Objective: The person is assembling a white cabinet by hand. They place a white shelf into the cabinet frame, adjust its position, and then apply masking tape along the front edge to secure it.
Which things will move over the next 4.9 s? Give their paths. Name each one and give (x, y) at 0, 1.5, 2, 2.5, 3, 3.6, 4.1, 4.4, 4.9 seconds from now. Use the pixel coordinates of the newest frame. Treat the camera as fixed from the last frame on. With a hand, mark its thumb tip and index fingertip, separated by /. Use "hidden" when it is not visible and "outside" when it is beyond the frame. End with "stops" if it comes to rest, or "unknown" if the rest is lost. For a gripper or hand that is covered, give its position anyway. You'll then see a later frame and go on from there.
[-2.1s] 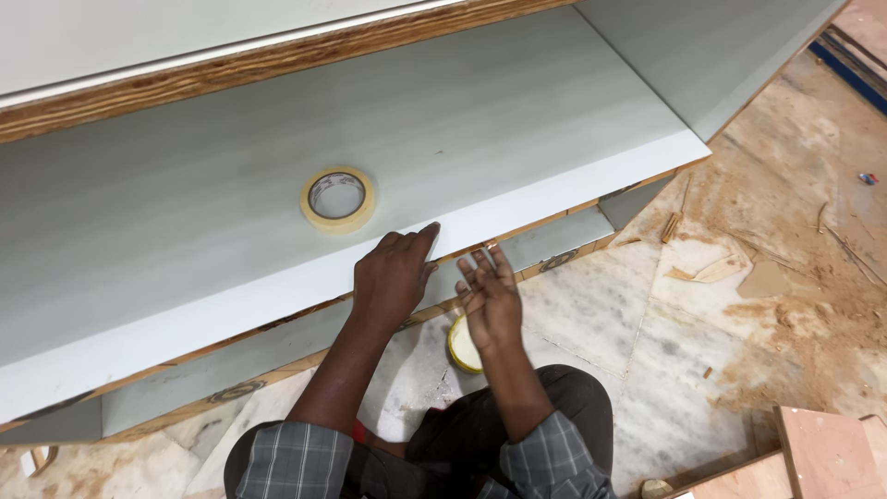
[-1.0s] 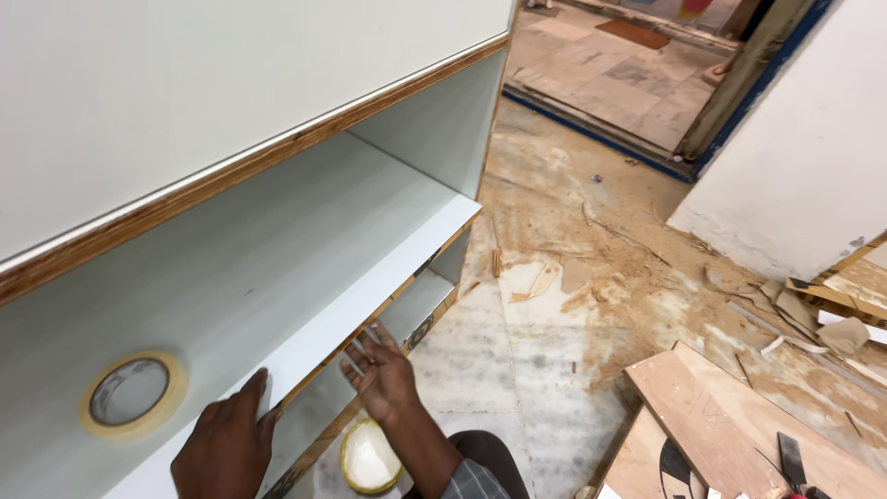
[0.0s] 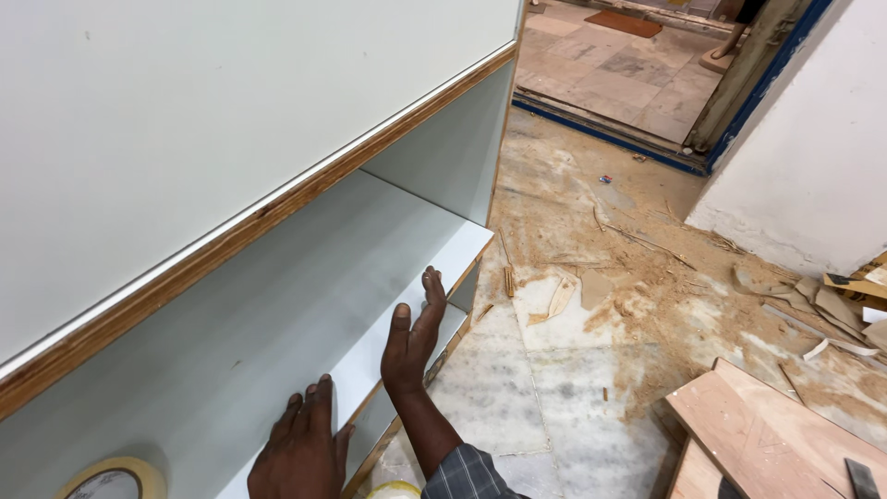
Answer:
white shelf board: (180, 430) (186, 431) (179, 417) (184, 421) (183, 437) (199, 465) (190, 483) (161, 494) outside
left hand: (347, 430)/(322, 375) (344, 452)/(328, 413) (343, 433)/(322, 387) (347, 444)/(324, 401) (355, 426)/(330, 381) (403, 384)/(373, 345) (331, 491)/(304, 449) outside outside
right hand: (404, 307)/(428, 276) (511, 201)/(523, 193) (432, 281)/(460, 247) (520, 196)/(540, 183) (421, 303)/(451, 269) (386, 315)/(395, 280) (386, 304)/(396, 278) (383, 301)/(391, 280) outside

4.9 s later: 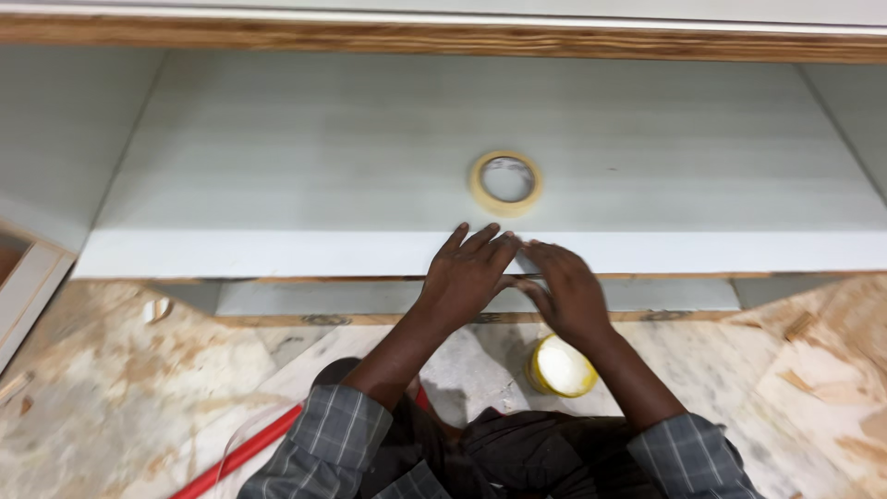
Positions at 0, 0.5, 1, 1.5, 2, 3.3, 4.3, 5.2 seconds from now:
white shelf board: (478, 173) (470, 177) (489, 170) (466, 174) (457, 177) (474, 153) stops
left hand: (513, 282)/(511, 239) (361, 286)/(341, 232) (370, 278)/(350, 229) (440, 278)/(433, 231) (449, 278)/(443, 233) (385, 318)/(416, 231) (303, 337)/(341, 290) (125, 398)/(177, 328)
right hand: (519, 285)/(529, 248) (502, 289)/(509, 254) (447, 310)/(459, 266) (551, 310)/(558, 290) (577, 293)/(581, 271) (465, 401)/(447, 361) (390, 433)/(375, 381) (298, 421)/(230, 395)

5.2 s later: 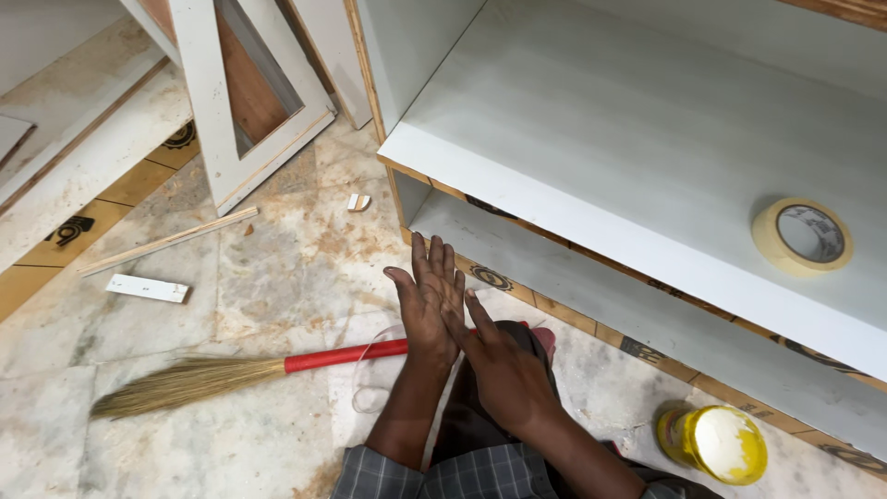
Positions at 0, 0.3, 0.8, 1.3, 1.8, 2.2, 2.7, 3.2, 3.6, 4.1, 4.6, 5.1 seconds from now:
left hand: (383, 275)/(419, 235) (381, 286)/(412, 242) (349, 271)/(394, 225) (398, 324)/(458, 273) (430, 340)/(456, 290) (426, 339)/(452, 297) (394, 323)/(416, 279) (398, 329)/(415, 285) (373, 324)/(396, 279) (365, 311)/(405, 273) (369, 295)/(387, 265) (322, 277)/(346, 250)
right hand: (487, 368)/(448, 315) (461, 330)/(438, 273) (445, 338)/(441, 294) (467, 277)/(456, 264) (460, 282)/(444, 291) (448, 268)/(443, 299) (417, 278)/(400, 274) (411, 271)/(400, 296) (403, 268)/(383, 279) (393, 258)/(387, 276) (366, 275)/(359, 260) (403, 340)/(395, 303)

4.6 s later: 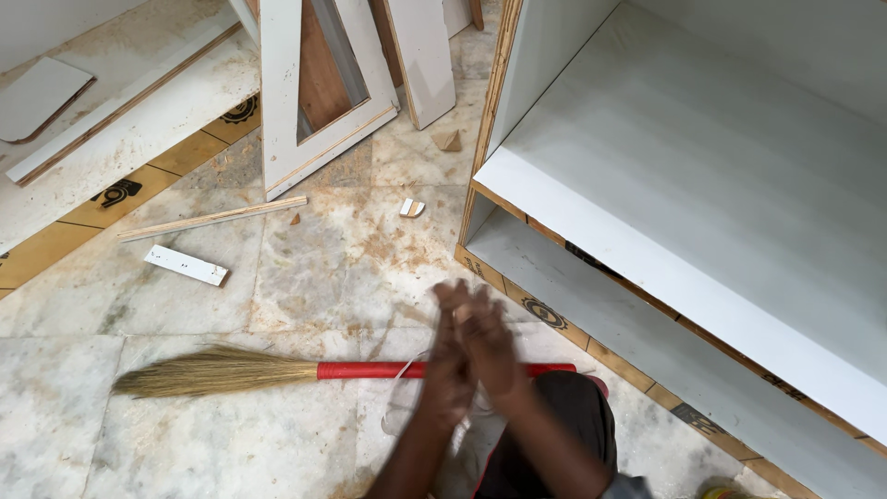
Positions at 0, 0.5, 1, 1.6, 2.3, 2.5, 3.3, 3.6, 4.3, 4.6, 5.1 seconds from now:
white shelf board: (769, 243) (769, 243) (769, 243) (768, 266) (774, 259) (773, 256) (770, 261) (778, 262) (766, 251) (772, 249) (773, 245)
left hand: (451, 327)/(461, 288) (408, 300)/(426, 267) (543, 252)/(537, 205) (568, 272)/(569, 231) (526, 253)/(532, 204) (519, 252)/(530, 208) (472, 222)/(446, 179) (488, 204)/(454, 182) (506, 222)/(483, 202) (486, 216)/(463, 192) (473, 190)/(470, 180)
right hand: (456, 307)/(443, 285) (467, 373)/(463, 331) (598, 291)/(625, 245) (607, 282)/(622, 249) (608, 282)/(622, 249) (609, 282)/(622, 247) (598, 282)/(619, 249) (563, 260)/(570, 238) (529, 223)/(550, 207) (523, 226)/(537, 195) (552, 244)/(562, 225)

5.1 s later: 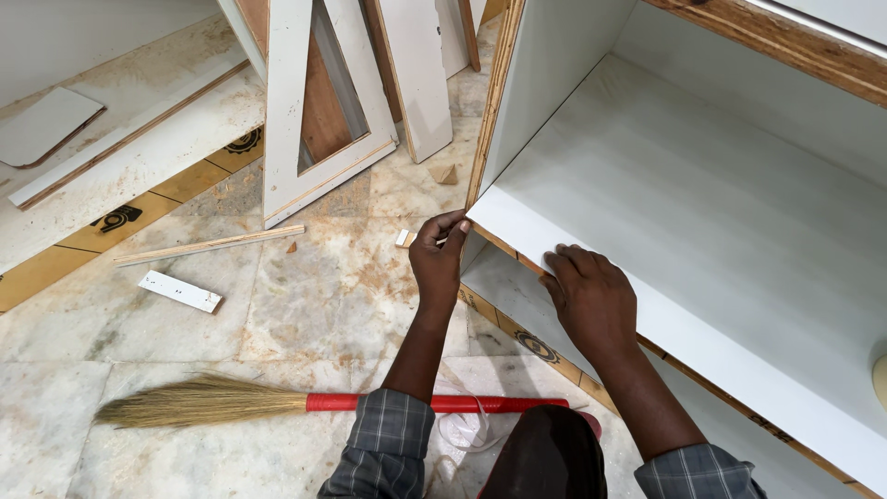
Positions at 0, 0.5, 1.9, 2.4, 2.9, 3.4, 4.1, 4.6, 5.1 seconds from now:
white shelf board: (762, 277) (754, 281) (753, 288) (756, 286) (756, 283) (749, 284) (752, 291) (766, 300) (764, 298)
left hand: (465, 224)/(463, 213) (462, 220)/(461, 211) (485, 236)/(473, 228) (499, 250)/(472, 231) (470, 234)/(456, 220) (464, 229)/(466, 221) (561, 285)/(563, 284) (564, 298)/(557, 286) (518, 263)/(518, 244)
right hand: (543, 279)/(552, 260) (542, 277)/(548, 259) (543, 279)/(548, 263) (543, 284)/(551, 266) (547, 285)/(554, 265) (546, 286)/(554, 264) (592, 316)/(600, 283) (659, 361)/(675, 333) (658, 358)/(676, 332)

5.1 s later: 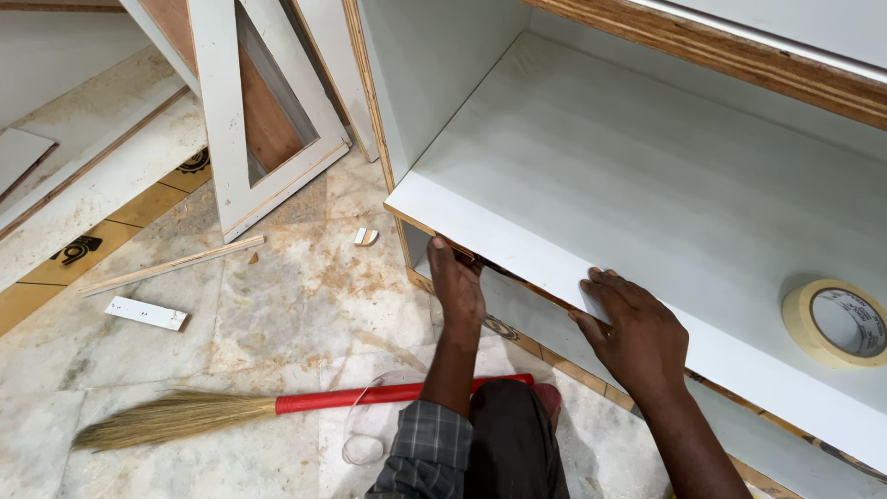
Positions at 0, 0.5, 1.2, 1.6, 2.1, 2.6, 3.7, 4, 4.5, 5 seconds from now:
white shelf board: (707, 249) (715, 248) (719, 258) (700, 250) (713, 251) (757, 289) (757, 289) (757, 289) (757, 289) (780, 289)
left hand: (437, 242)/(447, 226) (522, 278)/(514, 268) (426, 237)/(439, 223) (447, 256)/(465, 249) (458, 253)/(472, 251) (644, 371)/(654, 375) outside (684, 432)/(686, 441) (708, 467)/(706, 462) (764, 429)/(802, 409)
right hand: (575, 316)/(590, 289) (578, 310)/(591, 285) (572, 315)/(581, 282) (461, 274)/(448, 238) (538, 315)/(527, 283) (696, 391)/(710, 368) (773, 478)/(835, 463) outside outside outside

